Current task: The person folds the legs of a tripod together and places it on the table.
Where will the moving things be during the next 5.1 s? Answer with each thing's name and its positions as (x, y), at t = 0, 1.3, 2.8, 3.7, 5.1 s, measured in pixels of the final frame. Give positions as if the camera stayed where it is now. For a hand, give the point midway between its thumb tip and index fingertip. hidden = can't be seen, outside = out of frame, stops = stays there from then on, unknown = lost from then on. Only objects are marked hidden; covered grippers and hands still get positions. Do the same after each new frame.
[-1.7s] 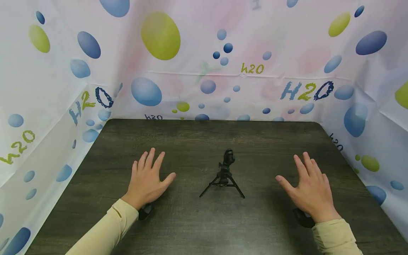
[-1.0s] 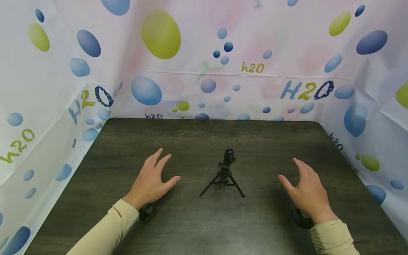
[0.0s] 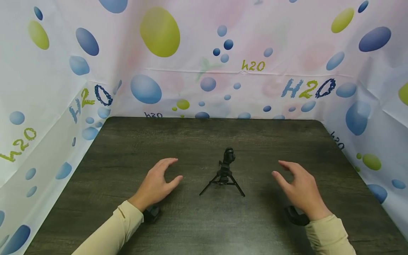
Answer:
left hand: (179, 169) (194, 180) (203, 189) stops
right hand: (277, 168) (250, 157) (231, 155) (229, 155) (227, 153)

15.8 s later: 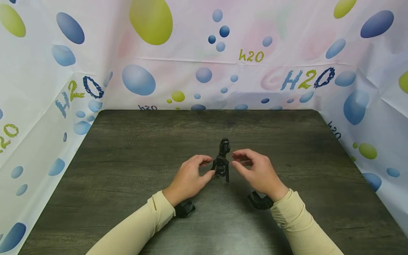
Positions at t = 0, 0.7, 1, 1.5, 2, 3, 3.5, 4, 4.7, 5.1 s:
right hand: (232, 160) (231, 167) (230, 170) (229, 174) stops

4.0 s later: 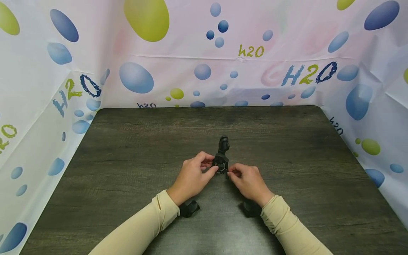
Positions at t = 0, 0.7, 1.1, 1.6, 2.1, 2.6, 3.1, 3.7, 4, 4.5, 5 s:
small black tripod: (221, 158) (221, 157) (220, 157) (219, 157) (218, 157) (217, 157) (215, 158) stops
left hand: (216, 164) (216, 164) (215, 164) (214, 162) (211, 159) (212, 159) (213, 158) (211, 157) (209, 158) stops
right hand: (227, 173) (227, 172) (226, 172) (225, 173) (222, 175) (218, 176) (214, 177) (223, 166) (220, 169) stops

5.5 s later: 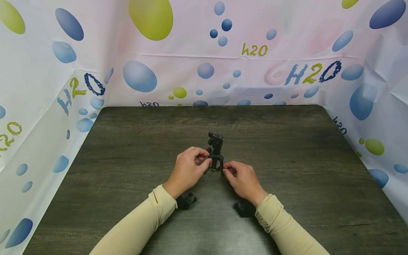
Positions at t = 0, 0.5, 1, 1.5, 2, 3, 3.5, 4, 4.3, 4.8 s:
left hand: (210, 159) (210, 159) (210, 159) (211, 159) (210, 159) (216, 139) (223, 143) (218, 139) (213, 138) (207, 137)
right hand: (223, 170) (222, 170) (223, 169) (223, 170) (222, 169) (220, 172) (220, 172) (222, 169) (225, 166) (229, 163)

